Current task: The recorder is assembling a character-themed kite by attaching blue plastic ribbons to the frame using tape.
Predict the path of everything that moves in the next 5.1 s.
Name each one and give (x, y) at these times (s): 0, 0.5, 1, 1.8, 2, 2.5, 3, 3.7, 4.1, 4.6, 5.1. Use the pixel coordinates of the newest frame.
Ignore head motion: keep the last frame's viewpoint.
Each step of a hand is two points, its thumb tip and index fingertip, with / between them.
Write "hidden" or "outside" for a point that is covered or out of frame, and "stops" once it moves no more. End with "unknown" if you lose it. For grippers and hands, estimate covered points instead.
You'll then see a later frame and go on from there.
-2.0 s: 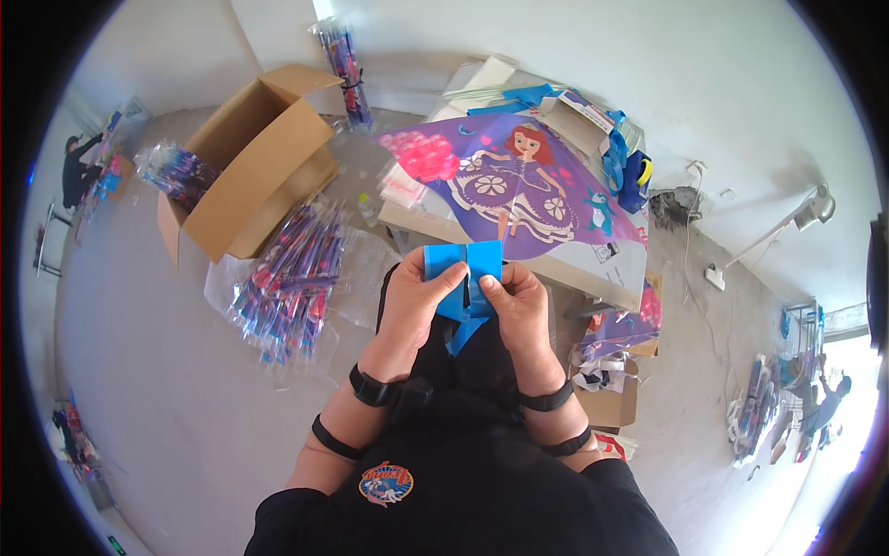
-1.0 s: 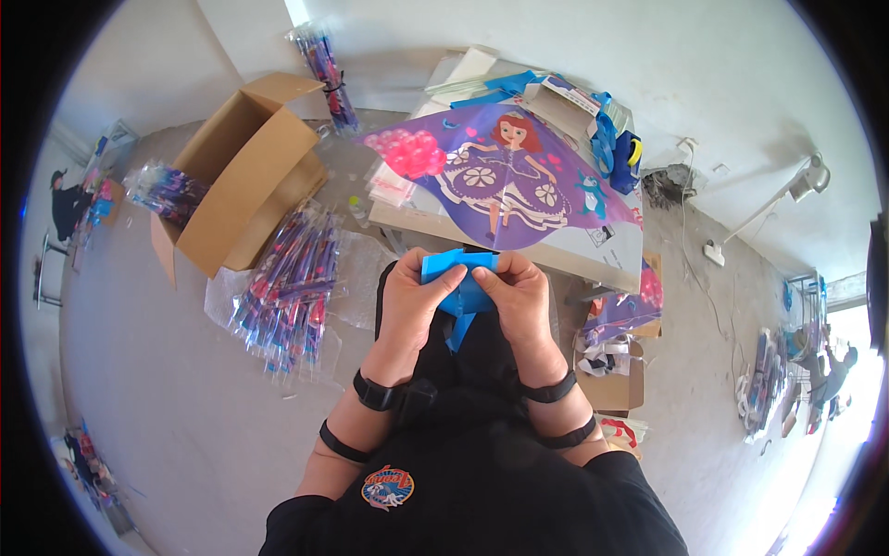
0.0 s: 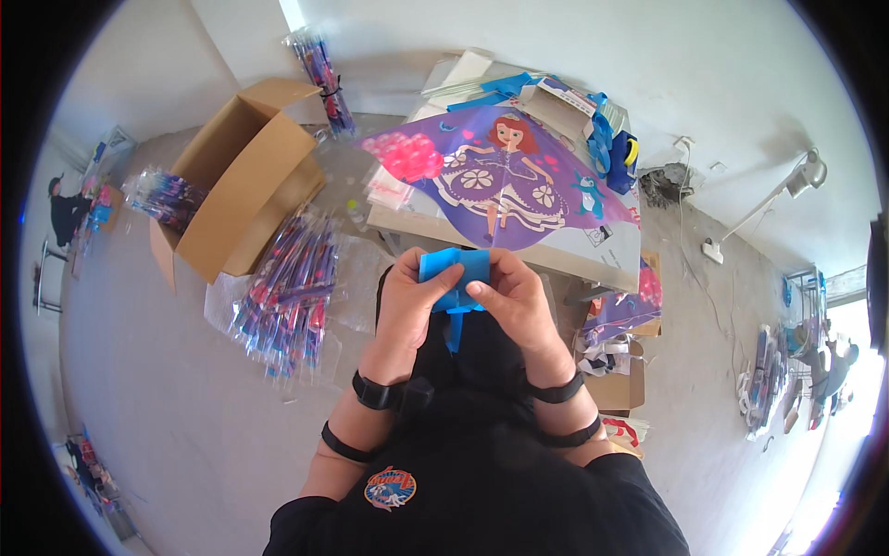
blue plastic ribbon: (456, 279) (463, 286) (457, 294) (472, 305) (474, 301) (485, 286) stops
left hand: (456, 266)/(439, 268) (466, 278)/(460, 276) (393, 264)/(394, 272) (470, 287)/(465, 289) (471, 283)/(467, 279) (483, 284)/(482, 280) (484, 281)/(484, 279) (485, 280)/(485, 276) (475, 282)/(478, 275) (476, 286)/(474, 282) (475, 289)/(473, 285)
right hand: (472, 283)/(472, 267) (473, 278)/(476, 278) (495, 278)/(493, 278) (497, 282)/(498, 279) (501, 273)/(513, 268) (496, 263)/(517, 256) (497, 263)/(511, 257) (508, 275)/(503, 260) (608, 215)/(607, 216) (629, 183)/(629, 186) (627, 196)/(625, 200)

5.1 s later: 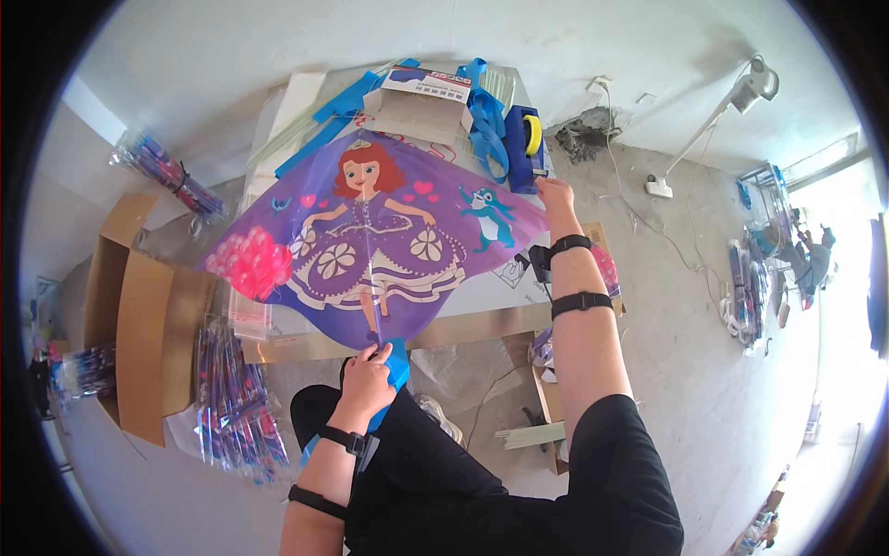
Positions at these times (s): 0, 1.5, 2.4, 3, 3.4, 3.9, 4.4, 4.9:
blue plastic ribbon: (397, 368) (406, 359) (407, 355) (408, 355) (390, 374) (387, 369) (382, 371) (382, 381)
left hand: (385, 385)/(382, 377) (393, 365)/(394, 340) (393, 364)/(396, 339) (393, 364)/(394, 353) (378, 356)/(372, 354) (373, 338)/(373, 347) (372, 338)/(371, 351) (354, 361)/(369, 340)
right hand: (539, 179)/(538, 184) (403, 323)/(415, 312) (407, 318)/(417, 306) (403, 322)/(421, 312) (404, 336)/(418, 313) (405, 332)/(404, 320) (395, 342)/(377, 338) (396, 342)/(378, 337)

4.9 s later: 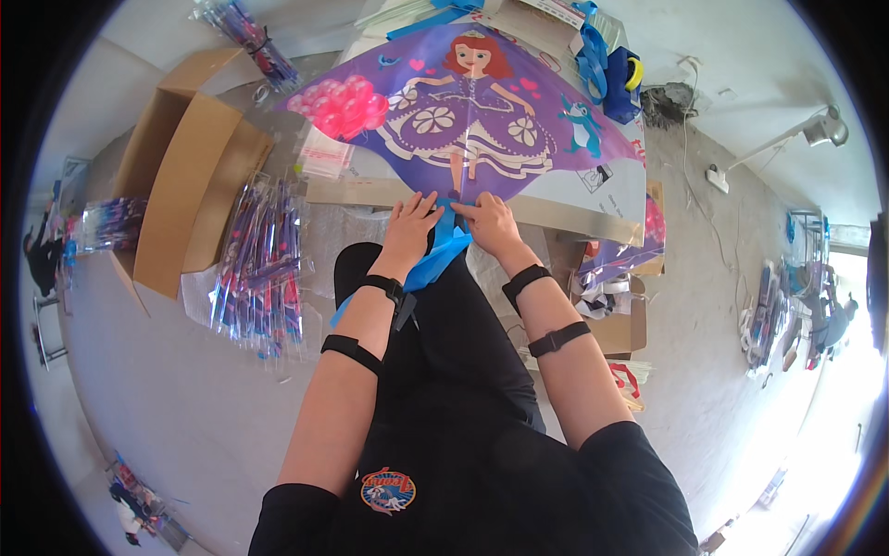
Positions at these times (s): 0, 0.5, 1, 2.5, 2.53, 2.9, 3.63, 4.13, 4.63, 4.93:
right hand: (469, 216)/(453, 207) (471, 218)/(453, 207) (468, 218)/(454, 208) (465, 220)/(454, 208) (465, 220)/(454, 208) (465, 218)/(454, 209) (542, 203)/(544, 191) (622, 141)/(625, 140) (631, 105)/(628, 109) (631, 108)/(630, 111)

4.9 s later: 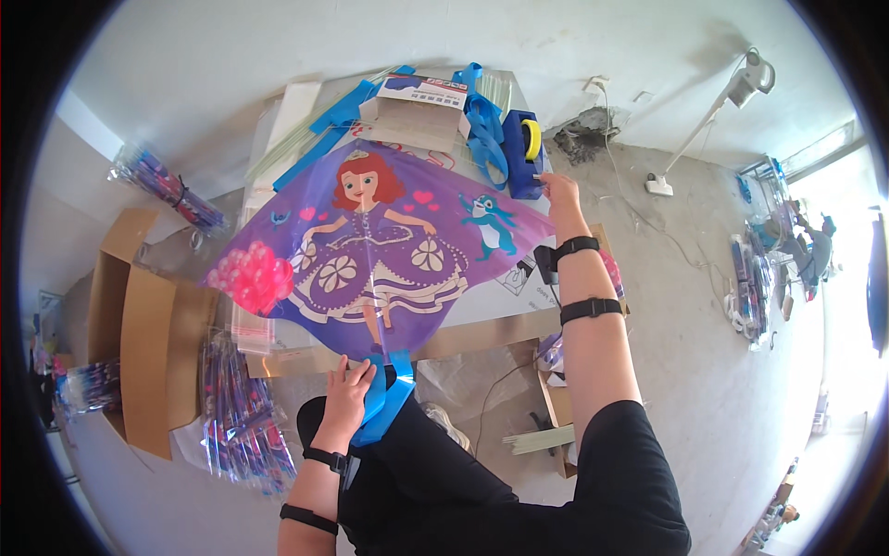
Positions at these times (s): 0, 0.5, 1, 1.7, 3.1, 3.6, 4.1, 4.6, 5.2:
left hand: (360, 388)/(373, 370) (365, 386)/(373, 366) (369, 380)/(379, 361) (373, 377)/(383, 357) stops
right hand: (541, 173)/(541, 176) (523, 210)/(526, 213) (380, 342)/(378, 338) (386, 339)/(394, 326) (383, 341)/(389, 330) (385, 340)/(392, 330) (384, 342)/(392, 332) (383, 335)/(390, 338) (384, 340)/(382, 292)

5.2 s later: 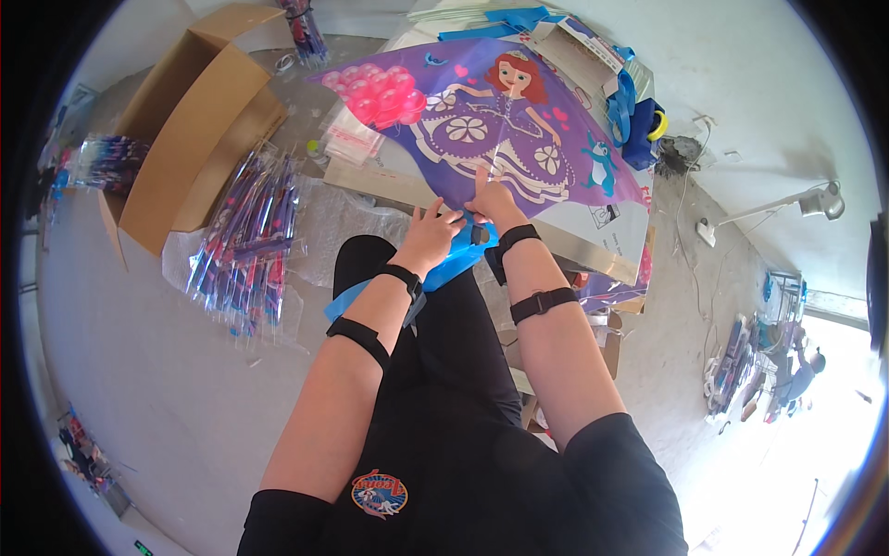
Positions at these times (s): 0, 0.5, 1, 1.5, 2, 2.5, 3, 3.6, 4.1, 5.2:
blue plastic ribbon: (457, 259) (457, 258) (454, 261) (452, 257) (387, 298) stops
blue plastic ribbon: hidden hidden hidden hidden hidden hidden (626, 118) (640, 126) (686, 261) (446, 415)
left hand: (448, 234)/(462, 224) (447, 234)/(460, 225) (441, 232)/(454, 222) (426, 227)/(447, 213) (440, 202)/(441, 173) (422, 191)/(417, 173) (442, 178)/(442, 151) (459, 179)/(459, 152) (453, 168)/(456, 156) (390, 388)/(437, 347)
right hand: (468, 209)/(484, 169) (467, 215)/(486, 170) (467, 218)/(484, 173) (463, 202)/(477, 208) (532, 233)/(550, 211) (528, 232)/(541, 211) (565, 224)/(583, 211) (626, 160)/(625, 161) (673, 277)/(671, 267) (523, 403)/(512, 404)

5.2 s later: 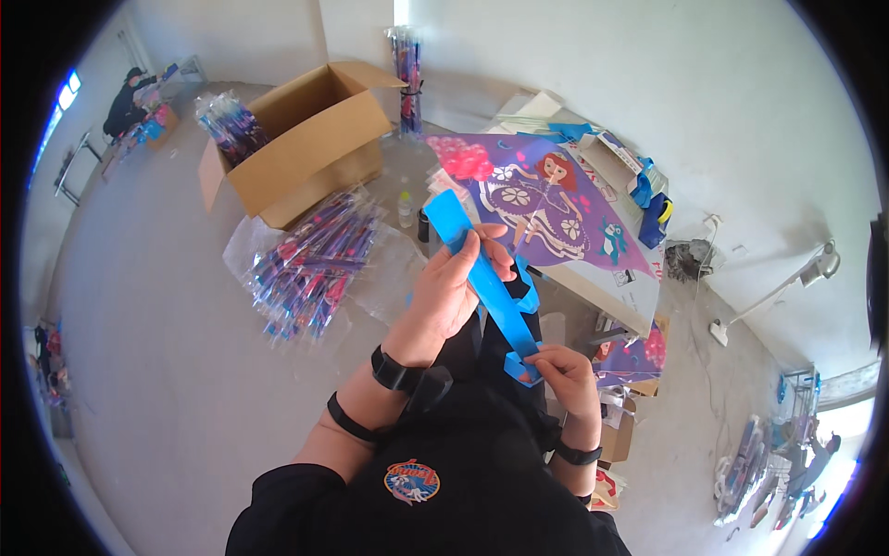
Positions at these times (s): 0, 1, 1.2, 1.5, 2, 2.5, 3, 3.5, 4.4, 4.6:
blue plastic ribbon: (489, 285) (503, 286) (509, 283) (504, 284) (510, 284) (528, 285) (531, 285) (521, 291) (568, 297) (594, 303)
left hand: (465, 233)/(495, 225) (509, 300)/(524, 318) (503, 293)/(521, 315) (495, 282)/(517, 304) (495, 272)/(516, 284) (515, 289)/(524, 307) (507, 283)/(521, 308) (497, 272)/(516, 294) (528, 324)/(531, 333) (511, 325)/(513, 332)
right hand: (540, 361)/(530, 361) (516, 271)/(515, 282) (521, 272)/(516, 281) (524, 272)/(520, 277) (536, 296)/(536, 296) (523, 285)/(526, 287) (525, 283)/(526, 286) (530, 287)/(531, 284) (592, 293)/(593, 283) (679, 291)/(678, 284)

